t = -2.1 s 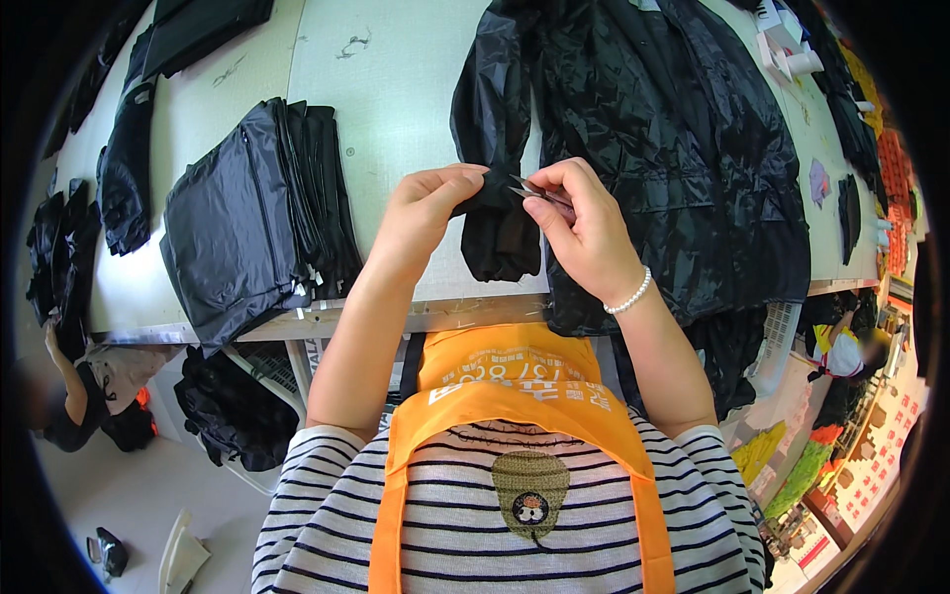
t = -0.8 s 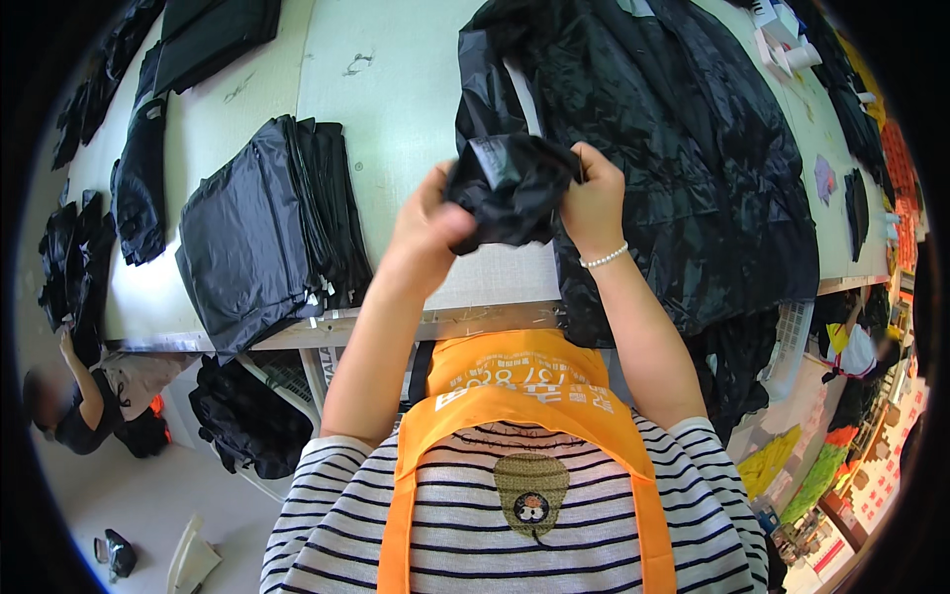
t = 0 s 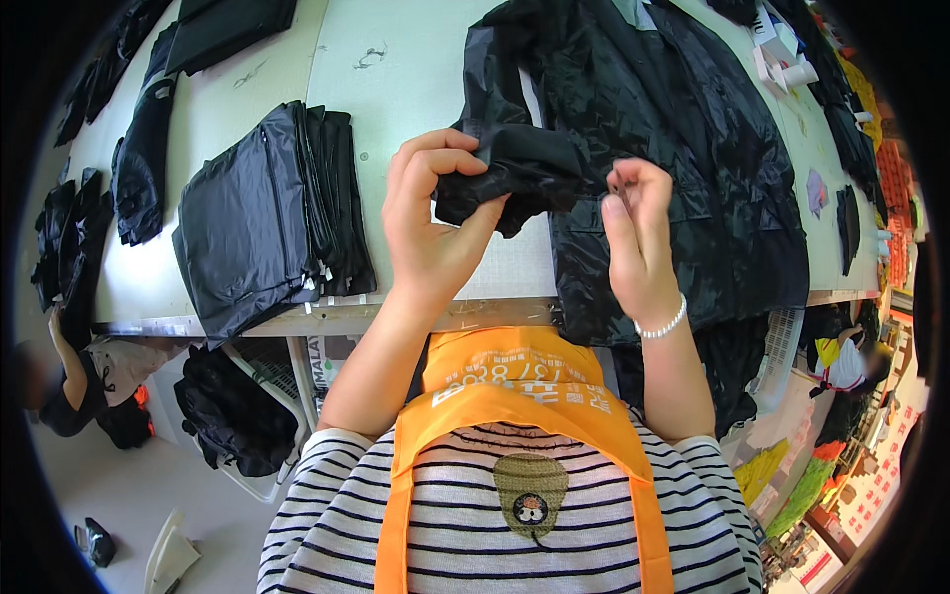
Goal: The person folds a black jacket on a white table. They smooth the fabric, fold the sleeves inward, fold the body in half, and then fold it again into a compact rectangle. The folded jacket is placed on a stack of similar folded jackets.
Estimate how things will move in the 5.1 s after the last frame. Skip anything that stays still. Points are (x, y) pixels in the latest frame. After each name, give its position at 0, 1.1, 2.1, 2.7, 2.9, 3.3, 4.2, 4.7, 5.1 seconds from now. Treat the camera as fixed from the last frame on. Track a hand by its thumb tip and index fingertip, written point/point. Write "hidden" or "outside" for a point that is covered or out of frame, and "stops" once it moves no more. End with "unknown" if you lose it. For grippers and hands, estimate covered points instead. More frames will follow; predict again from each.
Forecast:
black rain jacket: (653, 137) (675, 137) (669, 138) (667, 135) (666, 135) (664, 136) (671, 136) (675, 143) (680, 149)
small metal thread snips: (616, 190) (617, 206) (600, 215) (592, 188) (592, 173) (565, 208) (524, 229) (590, 212) (590, 244)
left hand: (486, 190)/(470, 169) (522, 217)/(528, 198) (519, 215)/(521, 199) (520, 223)/(486, 143) (515, 211)/(485, 147) (516, 209)/(484, 147) (444, 145)/(434, 141) (455, 184)/(455, 158) (437, 180)/(432, 167)
right hand: (599, 203)/(618, 169) (565, 199)/(579, 192) (557, 214)/(574, 198) (547, 207)/(559, 177) (577, 193)/(594, 168) (555, 220)/(574, 200) (482, 227)/(519, 226) (546, 211)/(562, 198) (538, 266)/(557, 245)

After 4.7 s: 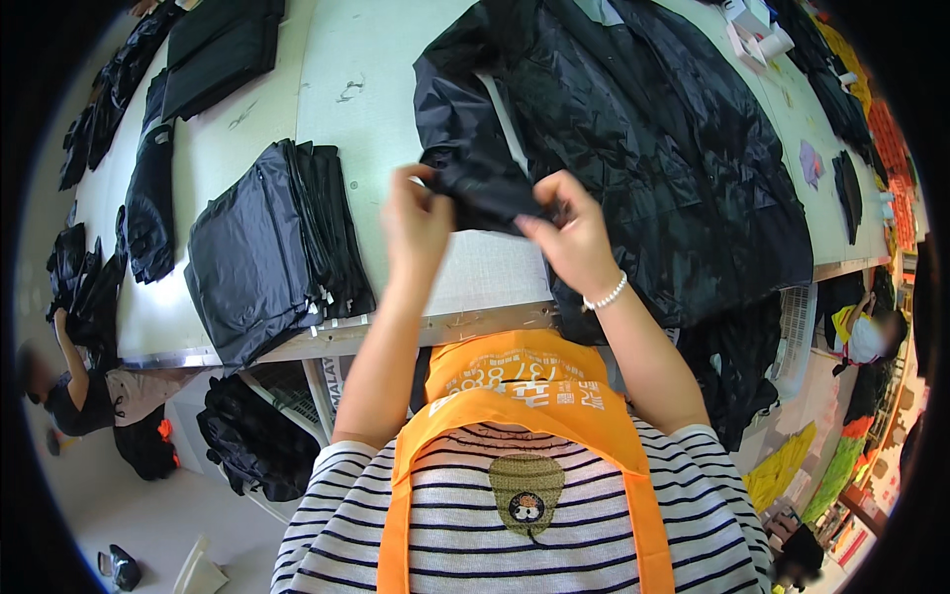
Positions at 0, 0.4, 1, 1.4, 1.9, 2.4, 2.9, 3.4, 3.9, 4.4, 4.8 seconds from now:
black rain jacket: (638, 131) (638, 136) (636, 137) (639, 134) (642, 134) (652, 142) (653, 148) (668, 159) (689, 184) (695, 191) (712, 213)
small metal thread snips: (561, 212) (563, 243) (598, 219) (582, 261) (610, 269) (566, 265) (538, 280) (650, 236) (779, 264) (762, 267) (760, 280)
left hand: (434, 202)/(430, 178) (408, 201)/(402, 189) (443, 224)/(436, 202) (445, 223)/(453, 206) (507, 278)/(495, 263) (488, 260)/(472, 265) (504, 276)/(487, 285) (517, 319)/(510, 286) (667, 281)/(663, 234) (716, 288)/(699, 291) (739, 280)/(732, 273)
right hand: (519, 217)/(533, 203) (515, 271)/(532, 249) (573, 203)/(588, 214) (532, 277)/(549, 257) (579, 244)/(599, 246) (557, 283)/(564, 252) (541, 293)/(548, 274) (652, 241)/(653, 229) (776, 262)/(776, 253) (757, 272)/(756, 253) (756, 283)/(757, 273)

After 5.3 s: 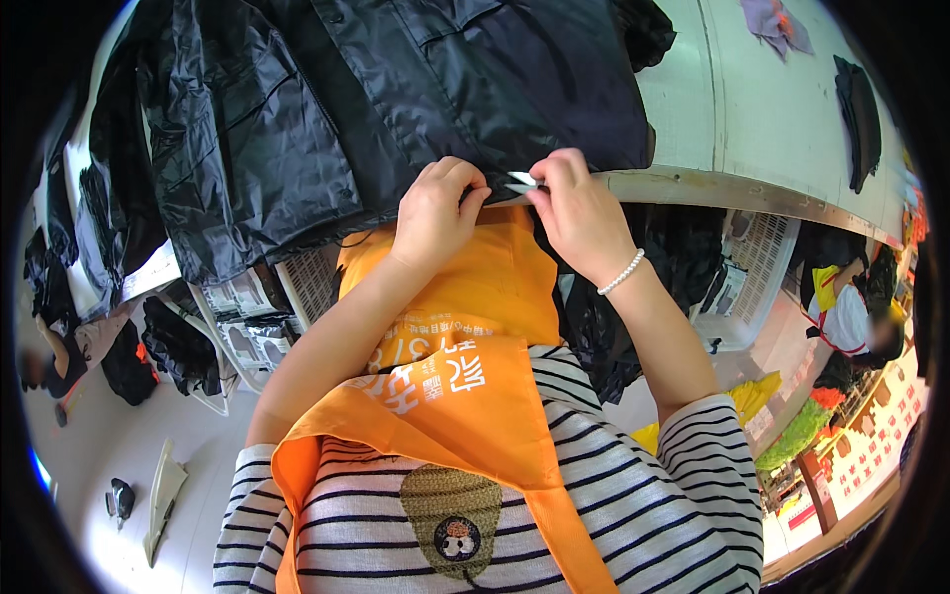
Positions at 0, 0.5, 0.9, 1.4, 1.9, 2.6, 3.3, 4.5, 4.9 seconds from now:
black rain jacket: (356, 89) (358, 93) (335, 92) (302, 62) (299, 26) (270, 12) outside outside outside
small metal thread snips: (528, 184) (504, 193) (556, 183) (467, 178) (513, 110) outside outside outside outside
left hand: (482, 193)/(475, 187) (482, 189)/(476, 187) (402, 243)/(397, 242) (368, 149)/(372, 130) (426, 92)/(408, 80) (429, 45)/(431, 22) outside outside outside
right hand: (529, 195)/(544, 181) (513, 201)/(524, 191) (536, 198)/(545, 165) (446, 182)/(449, 154) (677, 49)/(683, 59) outside outside outside outside

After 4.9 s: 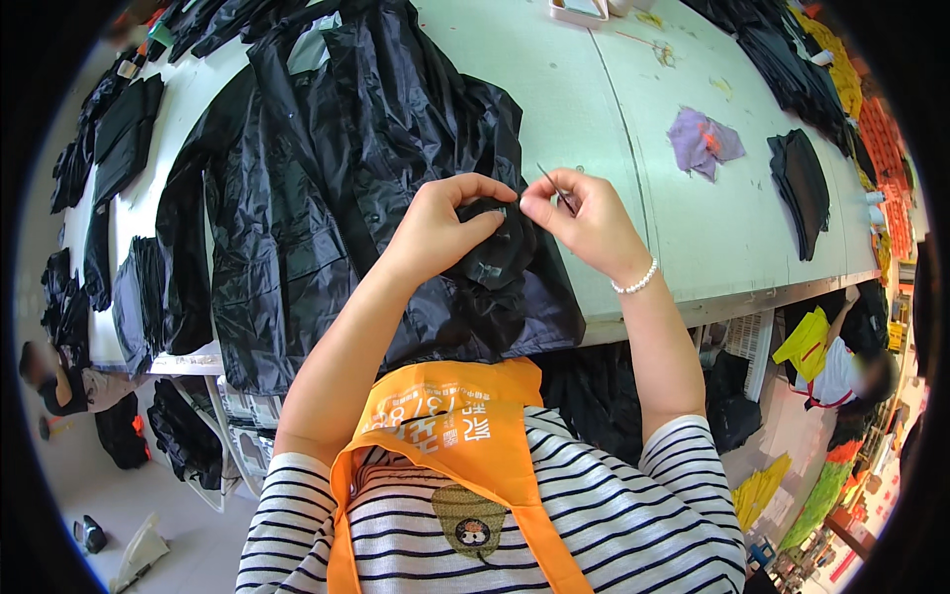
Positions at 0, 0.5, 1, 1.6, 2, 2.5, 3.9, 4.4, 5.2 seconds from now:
small metal thread snips: (560, 193) (542, 198) (547, 189) (515, 188) (540, 174) (598, 156) (603, 237) (586, 232) (590, 211)
left hand: (496, 219)/(505, 199) (503, 220)/(500, 204) (485, 185)/(493, 186) (485, 171)/(482, 171) (483, 159)/(484, 167) (349, 397)/(328, 393) (543, 237)/(546, 214) (544, 235)/(545, 214) (540, 231)/(495, 146)
right hand: (526, 206)/(535, 213) (512, 205)/(518, 211) (512, 202)/(517, 190) (511, 199)/(526, 184) (517, 194)/(525, 158) (575, 154)/(566, 159) (585, 242)/(607, 231) (579, 239)/(601, 231) (575, 225)/(564, 200)

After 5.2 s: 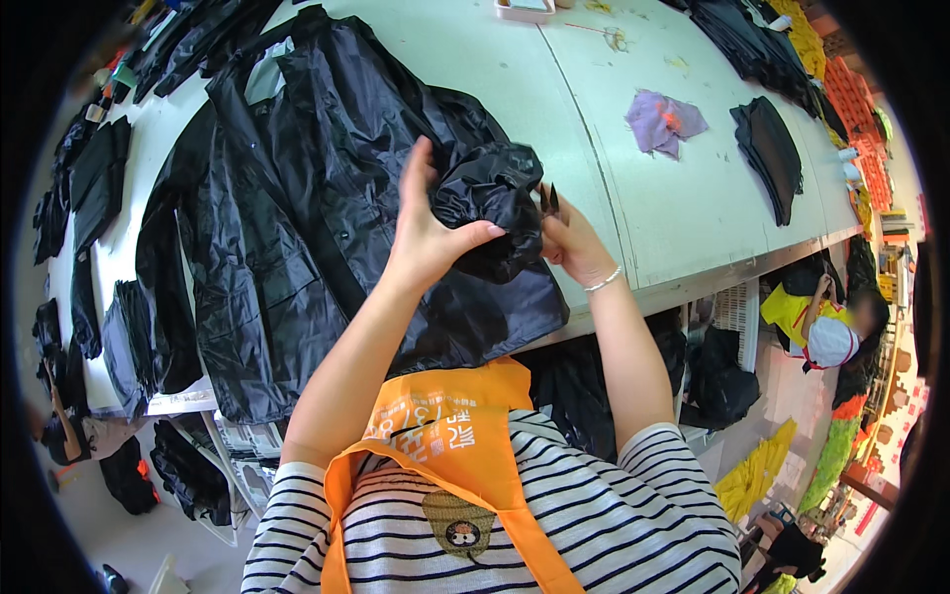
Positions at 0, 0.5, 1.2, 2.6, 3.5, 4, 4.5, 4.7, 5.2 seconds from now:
small metal thread snips: (549, 203) (452, 295) (546, 282) (599, 301) (559, 308) (633, 224) (660, 192) (656, 191) (646, 191)
left hand: (499, 231)/(446, 153) (408, 193)/(404, 185) (404, 203)/(391, 199) (475, 277)/(468, 270) (477, 261)/(439, 249) (468, 286)/(450, 259) (346, 389)/(359, 397) (329, 392)/(343, 391) (319, 371)/(327, 355)
right hand: (535, 219)/(523, 197) (436, 284)/(467, 278) (498, 320)/(499, 301) (585, 305)/(600, 276) (521, 336)/(543, 299) (578, 289)/(587, 297) (656, 202)/(664, 194) (640, 149)/(645, 136) (413, 292)/(422, 269)

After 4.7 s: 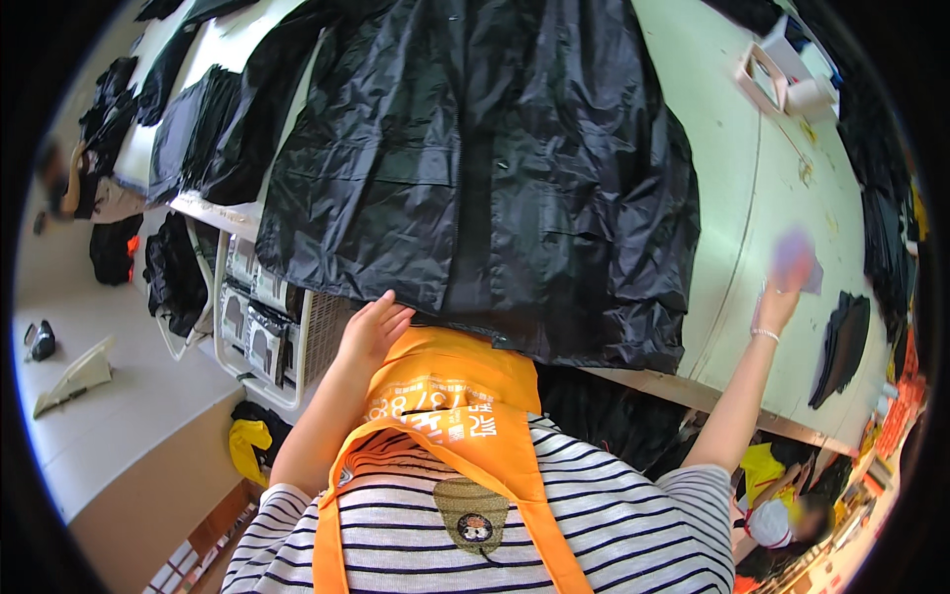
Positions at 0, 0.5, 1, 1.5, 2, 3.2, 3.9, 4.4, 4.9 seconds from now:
black rain jacket: (478, 156) (467, 138) (350, 167) (401, 167) (403, 181) (389, 190) (399, 186) (372, 180) (360, 177)
left hand: (387, 294)/(396, 299) (389, 269)/(404, 257) (242, 202)/(264, 203) (402, 283)/(407, 287) (416, 284)/(420, 290) (388, 285)/(396, 287) (390, 288)/(408, 290) (375, 326)/(372, 324) (366, 330)/(366, 327)
right hand: (773, 271)/(782, 264) (529, 255)/(550, 240) (459, 240)/(457, 261) (432, 287)/(431, 286) (397, 305)/(413, 310) (395, 305)/(392, 311) (387, 307)/(390, 315) (367, 316)/(370, 313) (363, 337)/(368, 328)

